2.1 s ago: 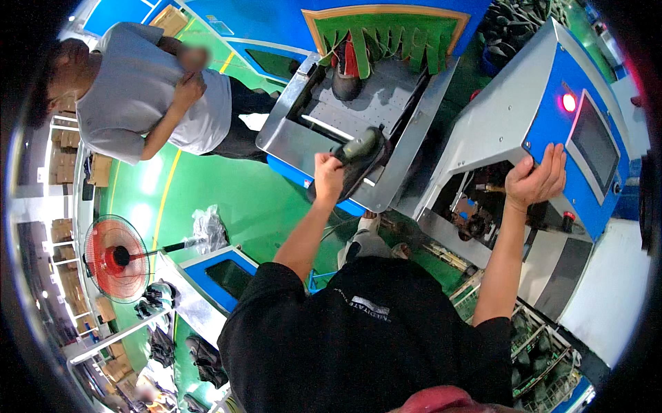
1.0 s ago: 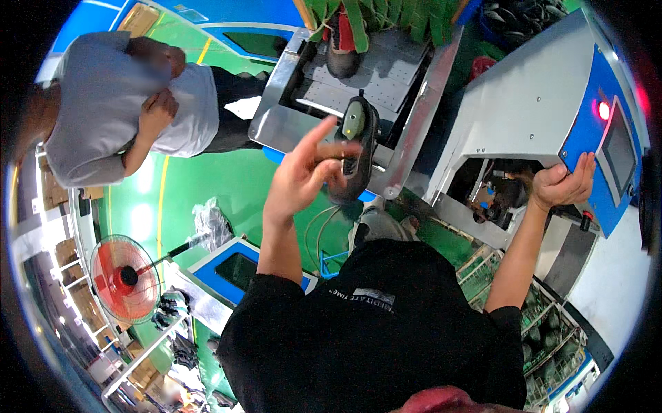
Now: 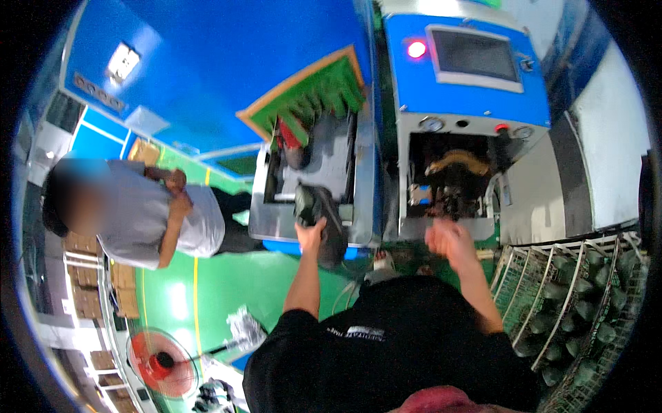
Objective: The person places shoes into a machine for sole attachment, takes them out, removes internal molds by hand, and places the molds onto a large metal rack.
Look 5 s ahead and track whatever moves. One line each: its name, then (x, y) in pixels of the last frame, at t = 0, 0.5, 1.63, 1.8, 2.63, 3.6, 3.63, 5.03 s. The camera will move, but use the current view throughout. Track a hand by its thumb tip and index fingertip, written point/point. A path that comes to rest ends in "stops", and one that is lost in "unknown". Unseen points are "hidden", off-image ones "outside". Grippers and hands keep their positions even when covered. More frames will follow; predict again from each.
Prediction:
dark grey sneaker: (323, 222) (351, 262) (484, 249) (482, 245) (483, 224) (487, 252) (489, 252) (467, 216)
green shoe mold: (305, 202) (330, 230) (471, 196) (470, 191) (462, 170) (486, 194) (490, 193) hidden
left hand: (324, 218)/(307, 216) (334, 271)/(339, 255) (419, 209)/(434, 227) (390, 208)/(426, 210) (438, 229)/(436, 220) (452, 255)/(462, 247) (452, 244)/(460, 240) (448, 235)/(456, 227)
right hand: (438, 226)/(432, 228) (463, 261)/(451, 243) (500, 242)/(484, 227) (510, 238)/(491, 221) (510, 223)/(512, 189) (520, 242)/(505, 223) (522, 241)/(507, 223) (450, 201)/(471, 163)

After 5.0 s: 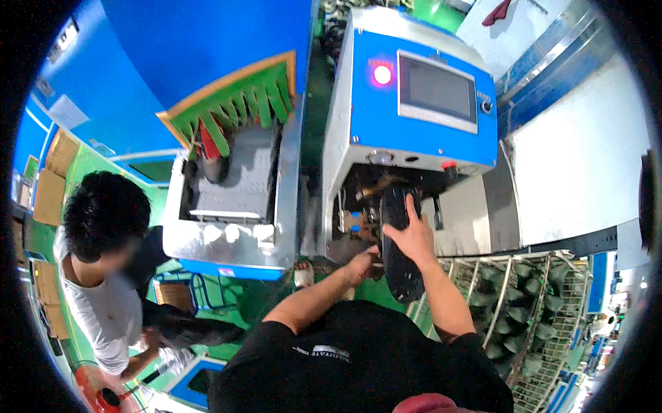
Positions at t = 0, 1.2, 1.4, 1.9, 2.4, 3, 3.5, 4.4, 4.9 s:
dark grey sneaker: (401, 243) (399, 231) (397, 232) (396, 219) (392, 221) (390, 220) (380, 241) (398, 290) (387, 326)
left hand: (380, 258)/(388, 251) (337, 256)/(341, 258) (363, 247)/(361, 239) (424, 190)/(410, 183) (419, 194)/(406, 189) (406, 202)/(397, 193) (407, 217)/(392, 200) (394, 267)/(377, 277) (379, 306)/(377, 314)
right hand: (388, 229)/(413, 194) (386, 235)/(414, 211) (383, 237)/(418, 212) (378, 236)/(420, 213) (374, 241)/(415, 217) (373, 233)/(409, 217) (359, 254)/(398, 232) (402, 299)/(418, 287) (410, 308)/(438, 290)

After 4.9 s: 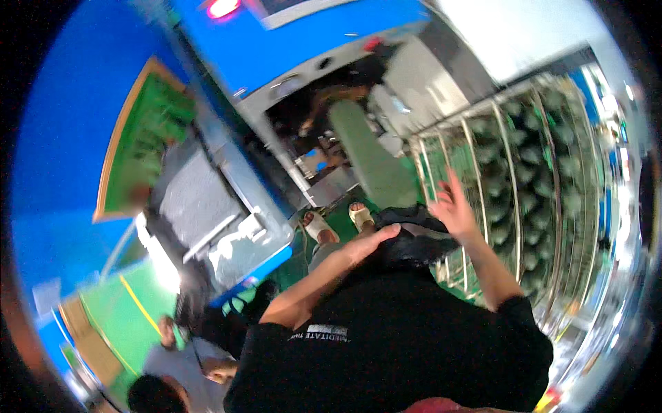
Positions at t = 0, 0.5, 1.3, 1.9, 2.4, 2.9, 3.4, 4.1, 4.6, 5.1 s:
dark grey sneaker: (416, 237) (378, 248) (409, 219) (420, 225) (378, 228) (236, 243) (228, 245) stops
green shoe mold: (370, 155) (406, 186) (493, 296) hidden hidden hidden hidden hidden hidden hidden
dark grey sneaker: (192, 294) (192, 294) (192, 294) (192, 294) (192, 294) (192, 294) (185, 296) (210, 282) (236, 298) (380, 224)
green shoe mold: hidden hidden hidden hidden hidden (184, 338) (183, 332) (207, 330) (231, 327) (320, 245)
left hand: (395, 225)/(399, 230) (374, 235)/(376, 237) (429, 215)/(418, 216) (438, 233)/(426, 233) (375, 247)/(369, 246) (265, 270)/(255, 272) (203, 287)/(191, 286) (220, 292)/(198, 288) (255, 321)/(214, 316) (371, 283)/(370, 257)
right hand: (427, 209)/(443, 174) (398, 213)/(393, 175) (480, 291)/(485, 299) (485, 268)/(491, 270) (448, 238)/(450, 232) (421, 216)/(422, 210) (403, 209)/(403, 203) (400, 219)/(401, 212) (333, 209)/(328, 200) (354, 188)/(339, 210)

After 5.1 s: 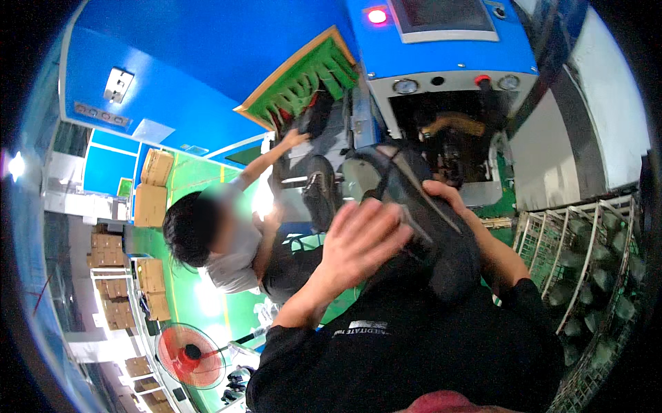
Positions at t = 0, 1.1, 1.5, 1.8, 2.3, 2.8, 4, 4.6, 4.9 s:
dark grey sneaker: (424, 217) (494, 188) (479, 179) (472, 182) (466, 171) (465, 168) (469, 158) stops
green shoe mold: (362, 176) (454, 149) (438, 144) hidden hidden hidden hidden hidden hidden
left hand: (386, 253)/(396, 225) (462, 217)/(466, 209) (463, 208)/(467, 201) (452, 205)/(462, 204) (430, 216)/(436, 221) (426, 213)/(428, 216) (482, 125)/(471, 126) (486, 129)/(469, 129) (479, 121)/(467, 123)
right hand: (426, 186)/(407, 196) (493, 169)/(513, 137) (462, 165)/(480, 124) (457, 168)/(475, 127) (457, 159)/(470, 123) (455, 164)/(473, 132) (453, 171)/(477, 153) (447, 168)/(484, 149) (448, 165)/(487, 148)

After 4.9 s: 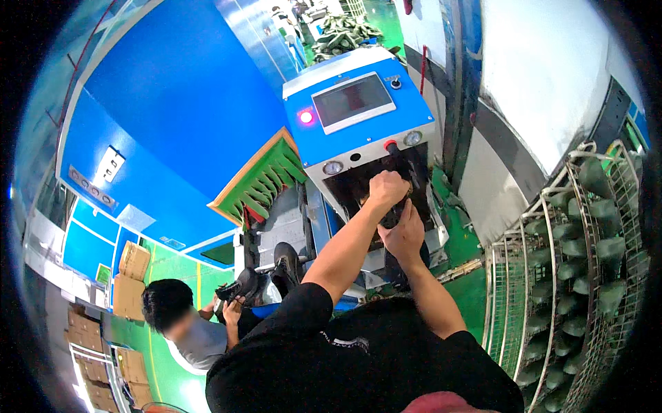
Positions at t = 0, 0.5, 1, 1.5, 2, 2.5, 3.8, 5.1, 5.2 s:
dark grey sneaker: (396, 215) (401, 234) (399, 240) (372, 294) (377, 295) (431, 319) (447, 332) (281, 273) (282, 274)
green shoe mold: hidden (374, 206) (374, 206) (374, 206) (404, 253) (499, 399) hidden hidden hidden
left hand: (403, 183)/(395, 188) (421, 209)/(410, 212) (385, 249)/(391, 248) (398, 291)/(409, 311) (367, 290)/(370, 296) (415, 305)/(402, 303) (418, 322)/(411, 320) (318, 309)/(305, 303) (317, 309)/(305, 303)
right hand: (383, 226)/(411, 201) (393, 252)/(418, 229) (422, 283)/(447, 256) (431, 290)/(447, 270) (405, 281)/(417, 260) (471, 406)/(484, 402) (522, 407)/(528, 410) (452, 298)/(453, 298) (452, 297)/(453, 296)

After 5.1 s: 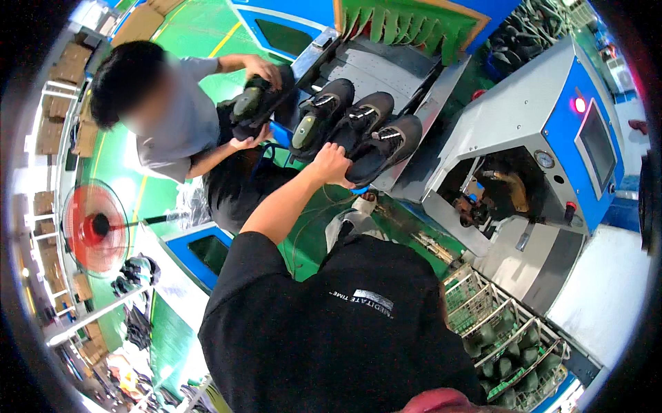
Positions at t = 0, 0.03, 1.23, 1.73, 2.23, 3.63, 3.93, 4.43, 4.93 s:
dark grey sneaker: (360, 122) (360, 123) (182, 343) (177, 330) (177, 330) hidden hidden hidden hidden
dark grey sneaker: (385, 148) (385, 149) (191, 349) (188, 346) (188, 346) hidden hidden hidden hidden
dark grey sneaker: (322, 118) (322, 118) (322, 118) (322, 118) (322, 120) (486, 281) (491, 290) (472, 298) (497, 262)
green shoe mold: (304, 131) (304, 131) (304, 131) (304, 131) (308, 121) (493, 285) (514, 276) (498, 268) (507, 223)
left hand: (352, 188)/(343, 168) (352, 187)/(343, 167) (192, 356)/(196, 357) (327, 187)/(315, 166) (320, 136)/(304, 121) (476, 238)/(441, 268) (475, 282)/(470, 270) (469, 294)/(472, 287) (461, 258)/(455, 261)
right hand: (432, 281)/(431, 279) (433, 280)/(432, 278) (445, 233)/(443, 237) (439, 259)/(437, 261) (426, 284)/(427, 283) (484, 319)/(515, 281) (514, 302)/(507, 279) (489, 294)/(484, 282) (511, 258)/(531, 244)

